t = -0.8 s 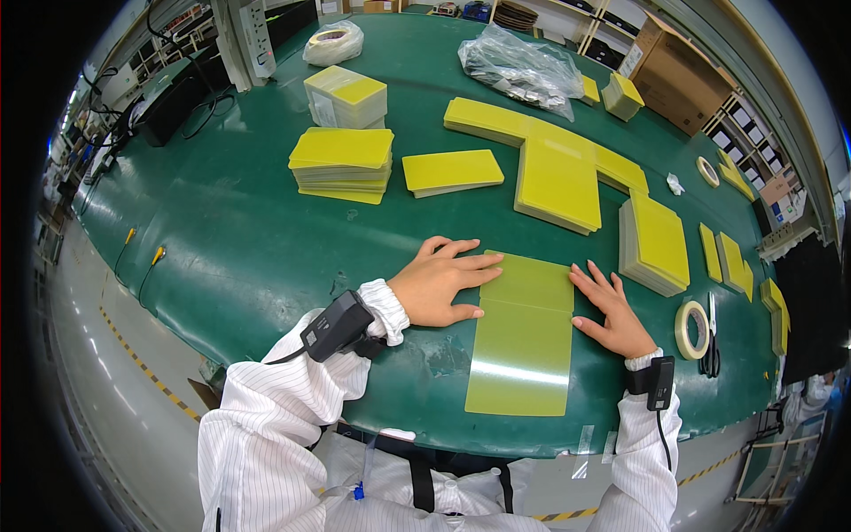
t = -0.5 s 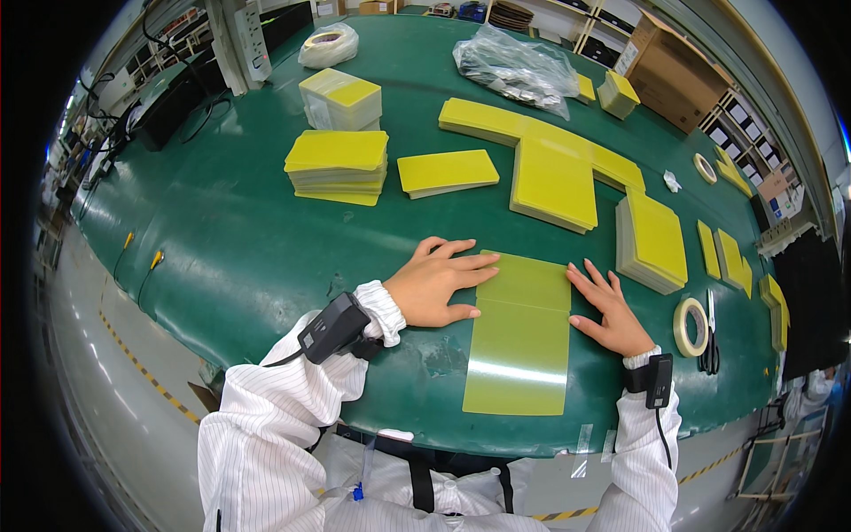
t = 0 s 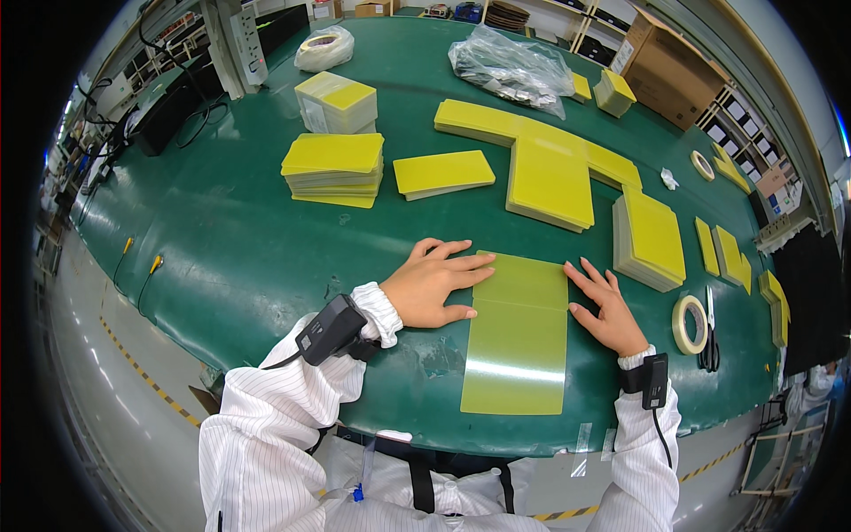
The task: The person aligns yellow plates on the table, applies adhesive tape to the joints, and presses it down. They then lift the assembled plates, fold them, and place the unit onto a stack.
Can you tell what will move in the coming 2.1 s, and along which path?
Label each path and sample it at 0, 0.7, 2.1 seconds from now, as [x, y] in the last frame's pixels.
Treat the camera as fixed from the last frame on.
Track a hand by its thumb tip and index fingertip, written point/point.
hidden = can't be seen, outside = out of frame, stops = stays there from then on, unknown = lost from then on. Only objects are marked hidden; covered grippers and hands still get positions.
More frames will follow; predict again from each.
left hand: [468, 315]/[491, 270] [468, 319]/[492, 277] [492, 334]/[505, 304]
right hand: [574, 308]/[566, 269] [568, 316]/[564, 276] [552, 324]/[540, 291]

